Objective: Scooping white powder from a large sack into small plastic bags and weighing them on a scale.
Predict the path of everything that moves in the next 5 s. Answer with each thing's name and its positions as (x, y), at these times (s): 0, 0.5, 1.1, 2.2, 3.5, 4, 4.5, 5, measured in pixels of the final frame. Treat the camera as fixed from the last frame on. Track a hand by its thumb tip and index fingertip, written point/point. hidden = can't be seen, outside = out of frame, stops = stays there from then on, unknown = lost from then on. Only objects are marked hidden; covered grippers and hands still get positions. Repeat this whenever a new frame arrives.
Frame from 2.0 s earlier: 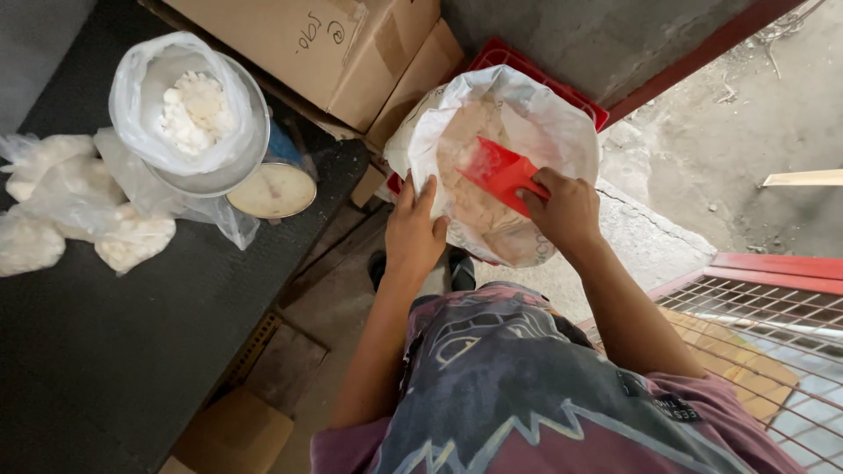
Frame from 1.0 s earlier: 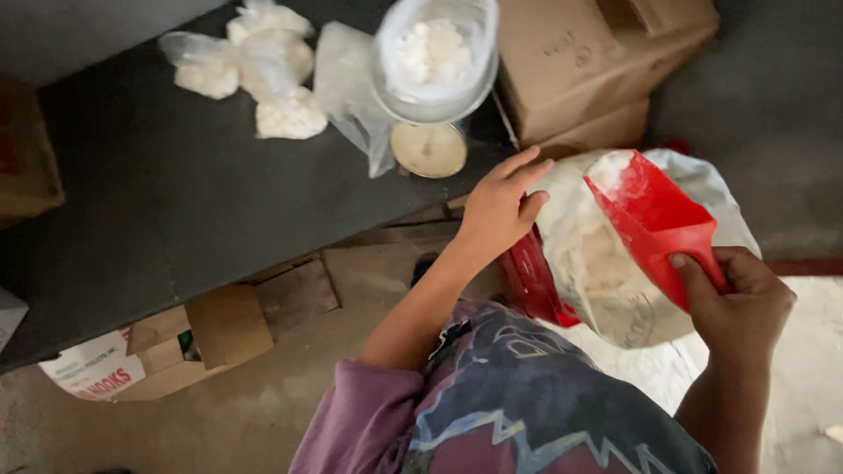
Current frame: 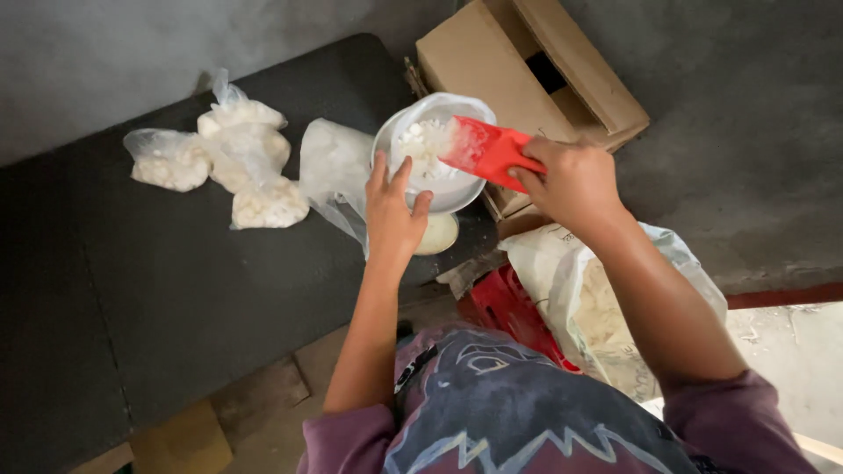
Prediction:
red plastic scoop: (495, 153) (460, 140) (470, 123) (637, 235) (617, 278) (655, 295) (681, 288) (620, 236)
left hand: (427, 195)/(408, 159) (433, 197)/(410, 160) (431, 198)/(406, 157) (577, 241)/(579, 200) (611, 298)/(604, 257) (613, 294)/(608, 253) (592, 261)/(588, 220) (538, 239)/(531, 197)
right hand: (515, 170)/(528, 153) (480, 159)/(477, 153) (478, 159)/(478, 154) (659, 261)/(665, 262) (618, 292)/(626, 291) (663, 315)/(675, 315) (707, 320)/(718, 317) (649, 268)/(663, 261)

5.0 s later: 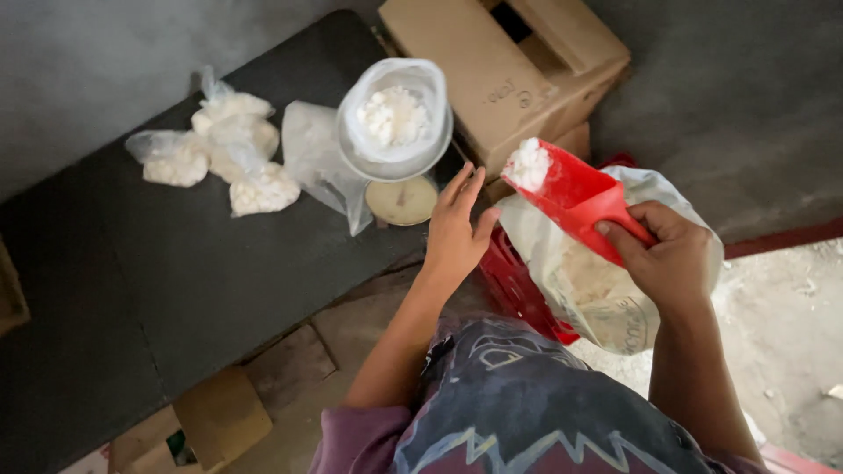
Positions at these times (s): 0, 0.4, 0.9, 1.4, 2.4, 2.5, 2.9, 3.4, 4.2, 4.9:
red plastic scoop: (574, 198) (498, 169) (428, 123) (397, 112) (382, 102) (380, 101) (379, 96) (383, 97) (484, 149) (597, 206)
left hand: (495, 210)/(481, 169) (434, 199)/(412, 164) (396, 184)/(349, 144) (399, 174)/(360, 143) (395, 175)/(358, 143) (396, 176)/(359, 144) (395, 177)/(359, 146) (392, 176)/(356, 143) (441, 178)/(396, 129) (548, 223)/(516, 168)
right hand: (604, 227)/(620, 218) (529, 190)/(545, 179) (454, 141)/(469, 126) (412, 123)/(416, 99) (391, 135)/(393, 129) (390, 136)/(392, 131) (390, 137)/(395, 134) (405, 118)/(398, 114) (507, 171)/(522, 162) (621, 232)/(629, 233)

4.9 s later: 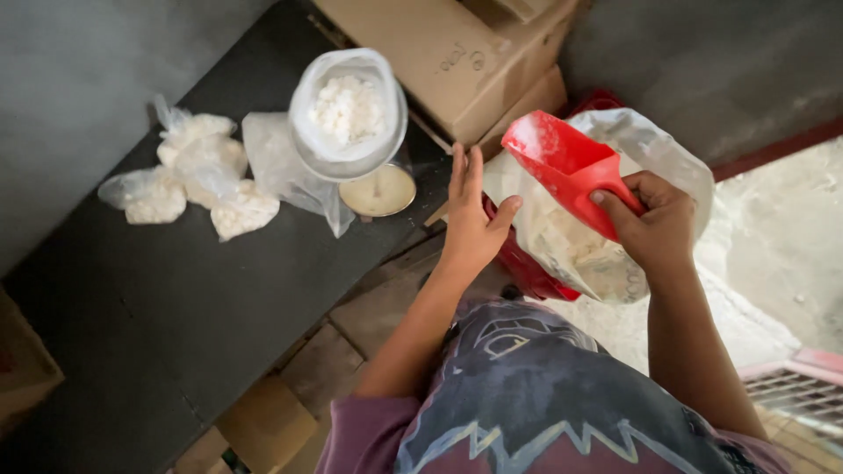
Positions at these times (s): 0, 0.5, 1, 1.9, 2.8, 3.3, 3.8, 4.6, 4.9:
red plastic scoop: (569, 171) (629, 193) (622, 206) (611, 187) (574, 193) (594, 203) (576, 210) (592, 208) (609, 213)
left hand: (518, 201)/(474, 148) (560, 213)/(522, 161) (558, 225)/(534, 179) (563, 220)/(538, 183) (562, 220)/(538, 180) (563, 223)/(536, 181) (558, 224)/(531, 181) (551, 222)/(525, 185) (552, 225)/(526, 187)
right hand: (598, 195)/(607, 194) (658, 225)/(673, 224) (635, 227)/(650, 225) (615, 202)/(617, 196) (578, 210)/(587, 206) (604, 220)/(619, 220) (598, 224)/(599, 224) (603, 229)/(616, 227) (624, 233)/(638, 231)

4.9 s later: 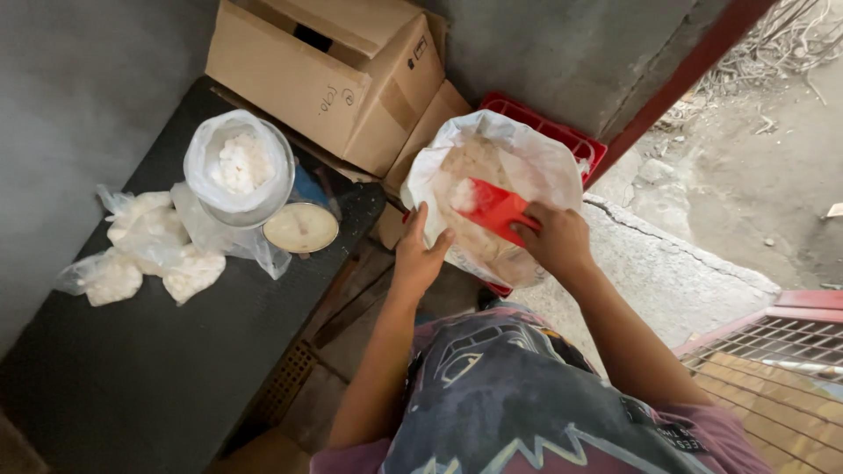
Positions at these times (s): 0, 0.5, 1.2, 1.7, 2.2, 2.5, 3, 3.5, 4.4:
red plastic scoop: (497, 211) (479, 208) (310, 207) (224, 198) (201, 189) (185, 184) (194, 186) (266, 188) (449, 178)
left hand: (451, 234)/(423, 205) (416, 230)/(385, 195) (279, 251)/(234, 226) (227, 247)/(191, 229) (230, 239)/(208, 222) (227, 237)/(206, 223) (226, 236)/(202, 220) (265, 241)/(232, 217) (409, 226)/(376, 195)
right hand: (513, 226)/(526, 221) (507, 231)/(520, 225) (340, 219)/(352, 206) (252, 209)/(263, 191) (224, 198)/(219, 187) (211, 198)/(202, 193) (221, 197)/(218, 180) (293, 201)/(303, 186) (477, 198)/(492, 189)

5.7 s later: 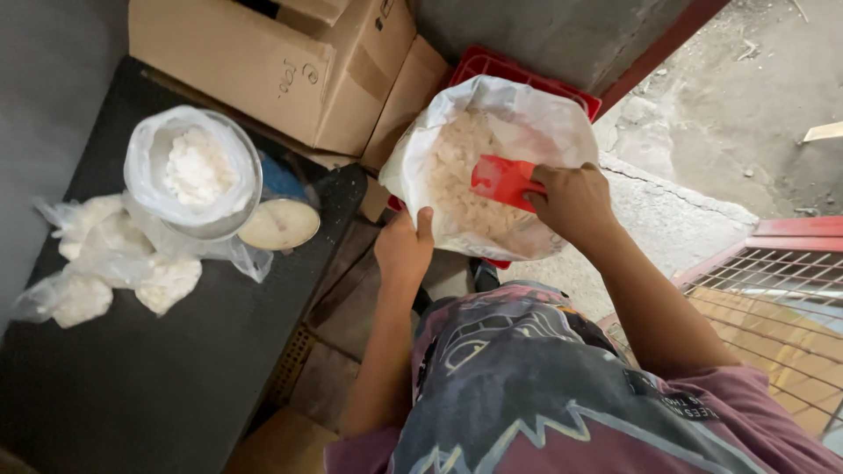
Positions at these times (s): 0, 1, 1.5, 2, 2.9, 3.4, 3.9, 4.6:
red plastic scoop: (508, 182) (466, 151) (495, 183) (382, 192) (186, 197) (150, 176) (125, 171) (200, 177)
left hand: (429, 210)/(419, 221) (434, 219)/(422, 224) (397, 213)/(382, 201) (313, 238)/(295, 225) (189, 253)/(157, 240) (194, 230)/(163, 214) (195, 231)/(158, 214) (177, 255)/(129, 232)
right hand: (527, 195)/(542, 187) (475, 163)/(484, 158) (527, 203)/(541, 189) (424, 205)/(435, 186) (222, 203)/(226, 179) (173, 180)/(169, 176) (154, 187)/(158, 184) (235, 189)/(244, 177)

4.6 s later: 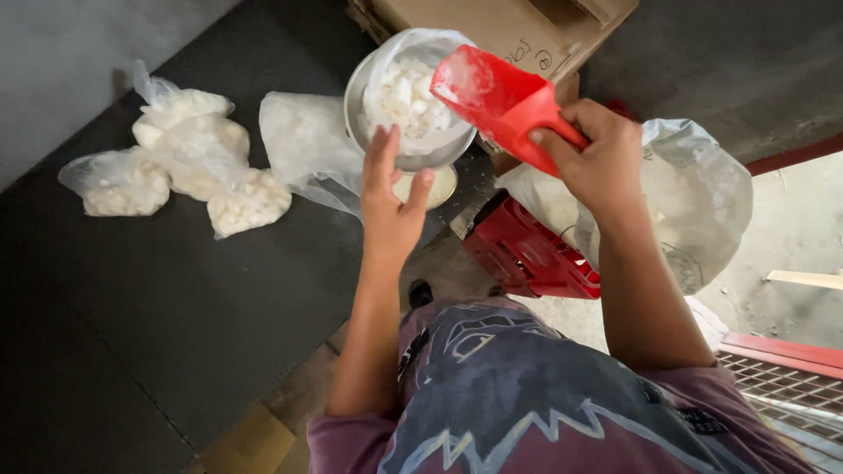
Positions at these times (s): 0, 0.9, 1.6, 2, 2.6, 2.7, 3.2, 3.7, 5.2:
red plastic scoop: (504, 108) (734, 191) (684, 230) (661, 225) (668, 192) (670, 194) (670, 201) (660, 220) (612, 164)
left hand: (427, 171)/(392, 127) (658, 222)/(655, 183) (671, 255)/(657, 210) (670, 254)/(649, 210) (672, 254)/(648, 210) (674, 255)/(648, 212) (673, 255)/(644, 211) (674, 256)/(649, 213) (502, 184)/(475, 145)
right hand: (537, 135)/(555, 129) (770, 225)/(779, 224) (696, 244)/(705, 242) (677, 240)/(678, 238) (673, 214)/(672, 212) (680, 215)/(677, 213) (680, 220)/(680, 219) (676, 235)/(675, 232) (659, 187)/(676, 173)

